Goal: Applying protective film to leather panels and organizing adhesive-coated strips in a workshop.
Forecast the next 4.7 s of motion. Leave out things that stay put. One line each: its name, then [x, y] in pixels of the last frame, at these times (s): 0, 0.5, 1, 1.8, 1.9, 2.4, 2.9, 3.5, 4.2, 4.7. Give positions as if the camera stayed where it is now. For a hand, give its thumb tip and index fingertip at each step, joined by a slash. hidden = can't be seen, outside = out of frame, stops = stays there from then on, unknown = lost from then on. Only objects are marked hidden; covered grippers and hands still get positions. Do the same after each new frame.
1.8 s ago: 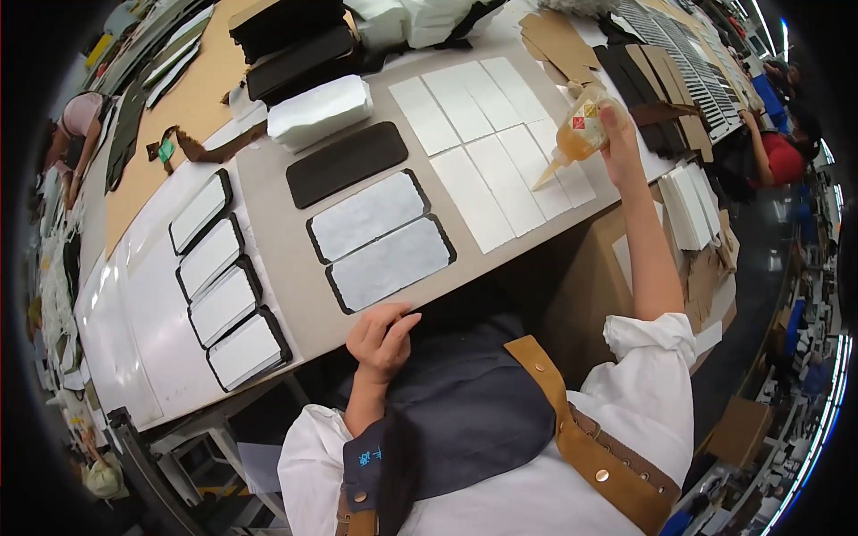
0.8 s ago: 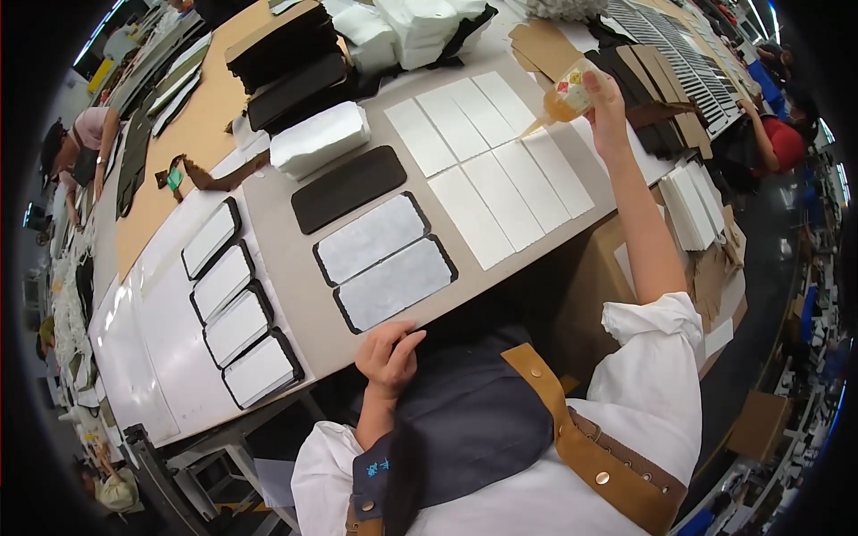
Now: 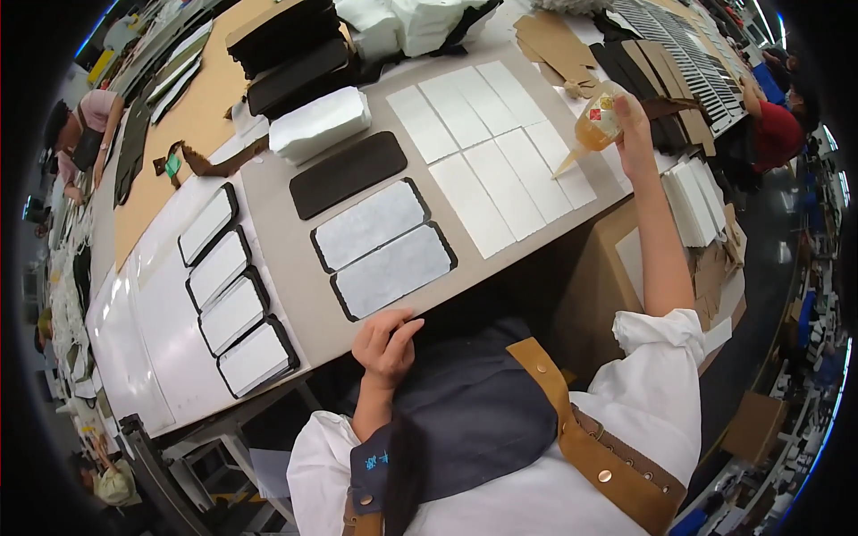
amber glue squeeze bottle: [599, 122] [634, 142] [583, 87] [608, 125] [613, 133] [633, 110] [602, 84] [613, 104] [653, 153] [667, 218]
right hand: [622, 97]/[606, 95] [662, 118]/[631, 112] [610, 67]/[600, 64] [632, 102]/[614, 97] [638, 111]/[620, 104] [668, 93]/[650, 86] [627, 66]/[619, 64] [637, 80]/[625, 78] [676, 134]/[657, 127] [698, 223]/[692, 205]

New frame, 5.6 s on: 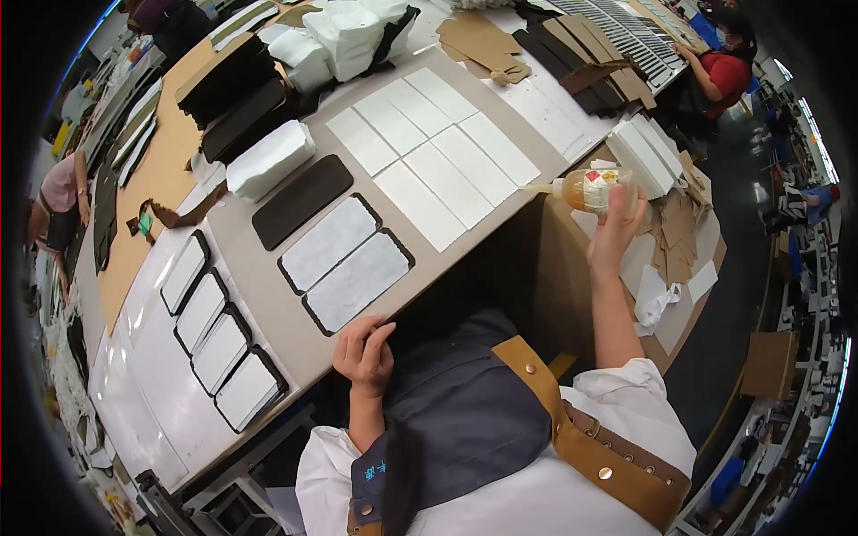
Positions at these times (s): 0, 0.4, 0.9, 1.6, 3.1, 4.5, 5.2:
amber glue squeeze bottle: [594, 190] [587, 197] [573, 212] [545, 231] [553, 112] [510, 129] [481, 146]
right hand: [618, 187]/[628, 179] [608, 196]/[624, 186] [595, 212]/[609, 197] [565, 239]/[587, 211] [564, 101]/[582, 104] [520, 122]/[539, 115] [490, 140]/[512, 126]

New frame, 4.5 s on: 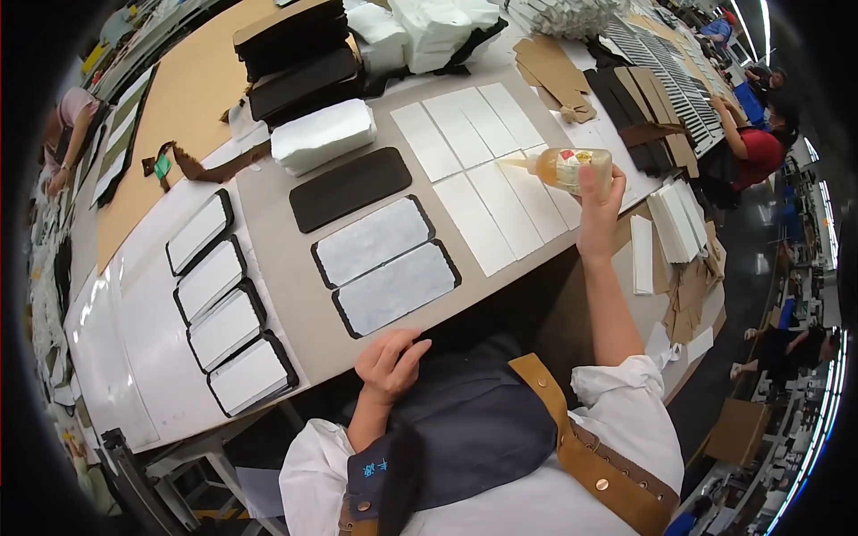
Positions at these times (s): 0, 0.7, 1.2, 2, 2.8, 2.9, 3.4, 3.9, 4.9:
amber glue squeeze bottle: [571, 169] [545, 180] [525, 186] [474, 67] [454, 66] [453, 69] [473, 91] [496, 96] [480, 64]
right hand: [586, 167]/[599, 162] [559, 178]/[575, 167] [533, 186]/[560, 167] [494, 46]/[486, 46] [463, 44]/[466, 46] [463, 47]/[467, 47] [483, 68]/[482, 69] [512, 70]/[495, 76] [488, 43]/[494, 46]

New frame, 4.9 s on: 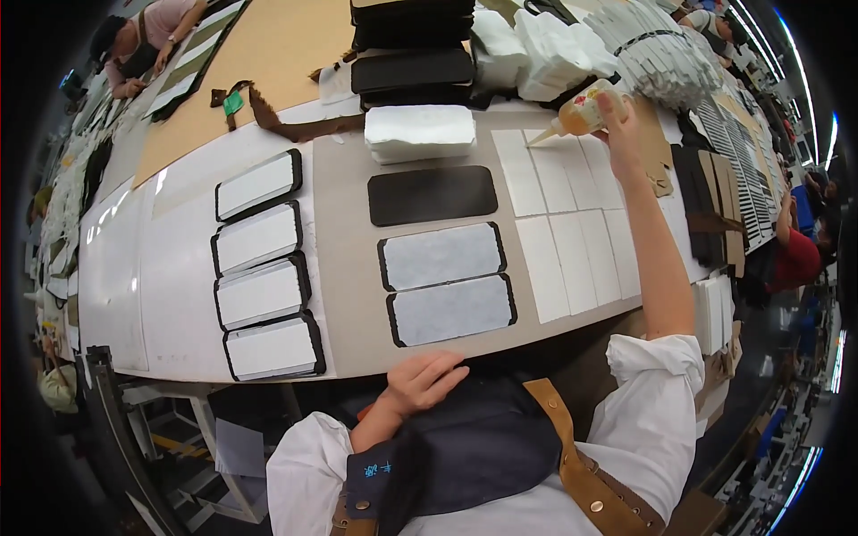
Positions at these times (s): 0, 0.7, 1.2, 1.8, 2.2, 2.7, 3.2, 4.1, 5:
amber glue squeeze bottle: [586, 110] [602, 154] [603, 114] [592, 108] [602, 132] [615, 162] [610, 111] [627, 145] [619, 117]
right hand: [603, 94]/[602, 95] [624, 137]/[612, 133] [631, 105]/[622, 104] [609, 92]/[609, 92] [624, 115]/[617, 114] [641, 143]/[624, 137] [635, 101]/[627, 102] [648, 130]/[639, 127] [642, 109]/[638, 109]

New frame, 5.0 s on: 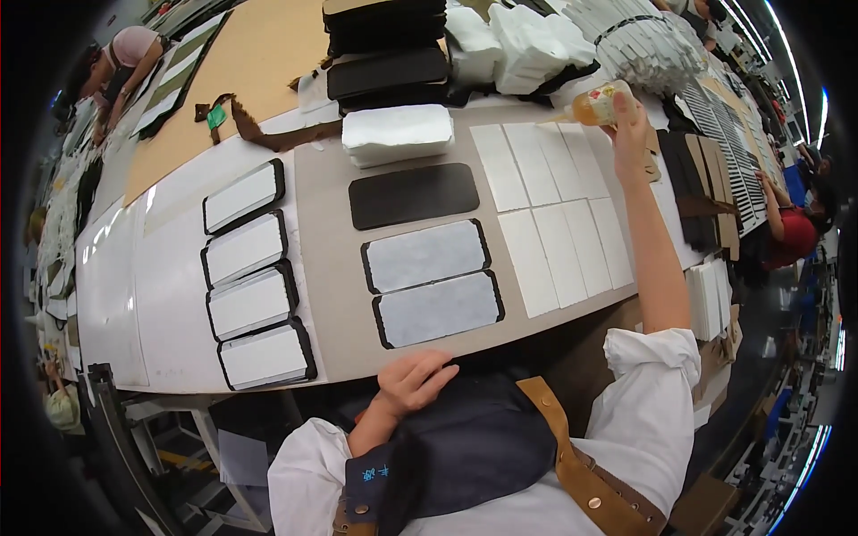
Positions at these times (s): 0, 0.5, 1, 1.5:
amber glue squeeze bottle: [599, 105] [595, 106] [615, 139] [636, 134]
right hand: [621, 95]/[619, 95] [616, 91]/[616, 91] [637, 125]/[631, 122] [659, 124]/[641, 122]

